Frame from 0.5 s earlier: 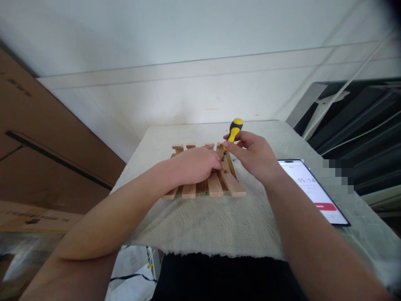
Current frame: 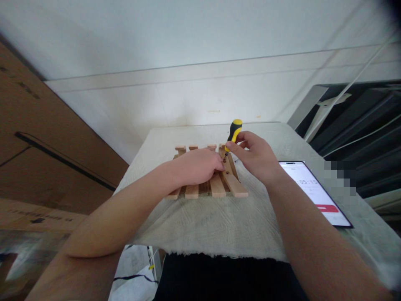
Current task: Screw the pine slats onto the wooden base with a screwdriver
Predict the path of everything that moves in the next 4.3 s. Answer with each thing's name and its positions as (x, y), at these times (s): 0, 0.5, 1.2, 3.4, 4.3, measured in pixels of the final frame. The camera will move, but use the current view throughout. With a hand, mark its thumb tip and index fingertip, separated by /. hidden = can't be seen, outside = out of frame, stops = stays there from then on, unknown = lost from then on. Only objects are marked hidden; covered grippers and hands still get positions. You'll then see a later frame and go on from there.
right hand: (227, 143)/(229, 144) (225, 144)/(230, 140) (226, 144)/(229, 135) (228, 145)/(233, 139) (222, 147)/(228, 145)

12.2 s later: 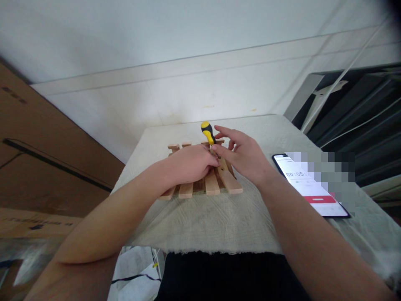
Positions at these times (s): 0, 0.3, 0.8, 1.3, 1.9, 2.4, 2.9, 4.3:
yellow and black screwdriver: (210, 136) (216, 136) (225, 132) (231, 136) (228, 137) (248, 134) (232, 148) (233, 153)
small dark screw: hidden hidden hidden hidden hidden (232, 155) hidden (218, 167)
right hand: (213, 146)/(212, 128) (215, 145)/(216, 139) (221, 142)/(218, 134) (220, 141)/(219, 138) (217, 145)/(222, 144) (242, 138)/(239, 137) (233, 155)/(233, 151) (223, 168)/(223, 167)

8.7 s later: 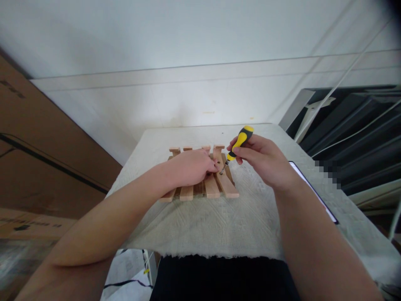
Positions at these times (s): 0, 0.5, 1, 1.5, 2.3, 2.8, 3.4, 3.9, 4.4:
left hand: (210, 171)/(218, 177) (211, 172)/(215, 178) (219, 172)/(213, 177) stops
right hand: (229, 147)/(230, 147) (228, 146)/(227, 142) (228, 145)/(232, 141) (226, 146)/(234, 142) (226, 147)/(228, 139) (227, 147)/(229, 142) (227, 152)/(227, 145) (227, 152)/(227, 147) (226, 154)/(228, 144)

